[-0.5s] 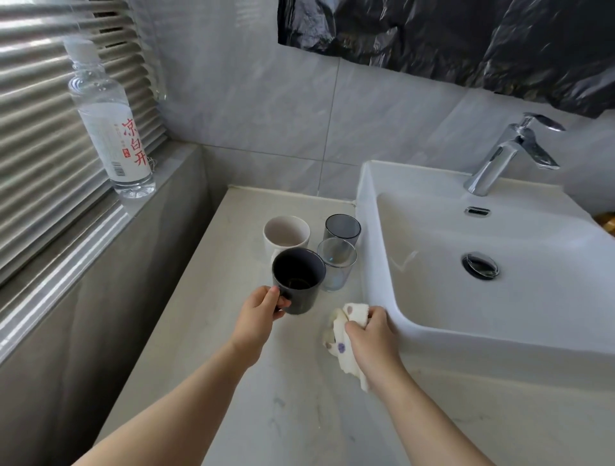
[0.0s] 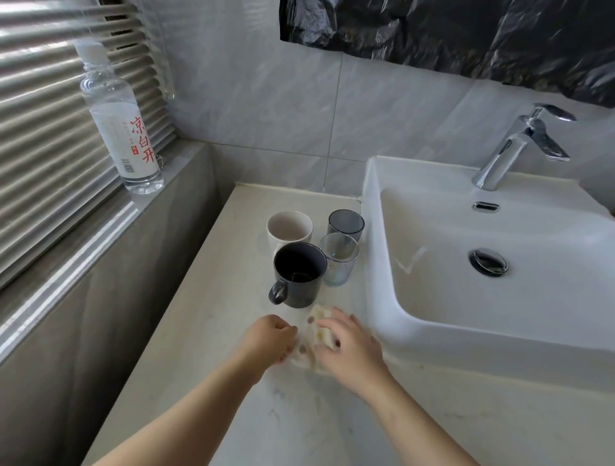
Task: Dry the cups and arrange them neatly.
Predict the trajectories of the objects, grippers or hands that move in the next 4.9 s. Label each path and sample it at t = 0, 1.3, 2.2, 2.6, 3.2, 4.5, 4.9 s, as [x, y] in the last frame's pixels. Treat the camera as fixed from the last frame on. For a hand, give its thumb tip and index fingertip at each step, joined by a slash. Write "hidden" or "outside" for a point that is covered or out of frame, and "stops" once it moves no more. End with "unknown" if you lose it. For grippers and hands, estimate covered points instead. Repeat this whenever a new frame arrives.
black mug: [299, 274] [299, 274] [297, 272] [299, 272] [298, 268] [331, 192] [348, 189]
white mug: [289, 233] [293, 229] [262, 247] [262, 245] [261, 245] [294, 184] [311, 183]
polka-dot cloth: [317, 338] [309, 355] stops
left hand: [288, 330]/[290, 340] [285, 211]/[287, 208] [241, 237]/[235, 235] [246, 261]/[252, 262] [248, 259]/[256, 270] [288, 194]/[292, 203] [303, 194]/[308, 203]
right hand: [316, 344]/[313, 320] [314, 222]/[312, 222] [309, 243]/[305, 241] [307, 282]/[307, 274] [269, 282]/[267, 290] [317, 203]/[317, 198] [351, 199]/[344, 200]

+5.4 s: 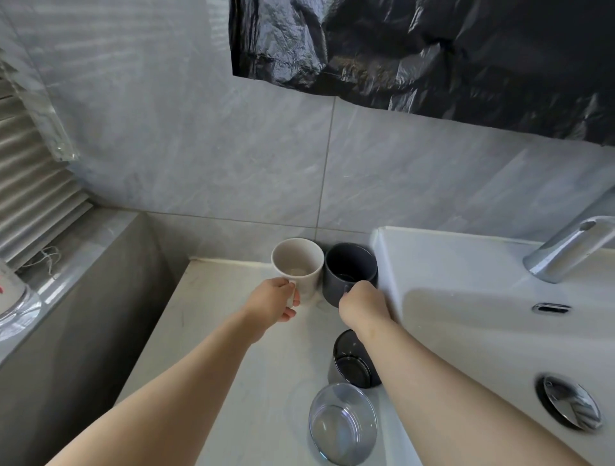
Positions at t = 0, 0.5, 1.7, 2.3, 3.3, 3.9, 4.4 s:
clear glass: [342, 424] [342, 424] [333, 428] [235, 376] [206, 280] [210, 257] [212, 257]
dark tinted glass: [356, 360] [356, 360] [356, 360] [349, 369] [243, 283] [245, 263] [244, 263]
left hand: [287, 283]/[295, 300] [292, 282]/[300, 291] [352, 442]/[315, 372] [250, 379]/[219, 326] [214, 279]/[195, 248] [218, 258]/[202, 232] [219, 255]/[199, 231]
right hand: [350, 292]/[351, 293] [351, 291]/[354, 293] [396, 417]/[376, 411] [354, 371]/[351, 339] [238, 287]/[234, 245] [232, 267]/[248, 239] [233, 262]/[251, 241]

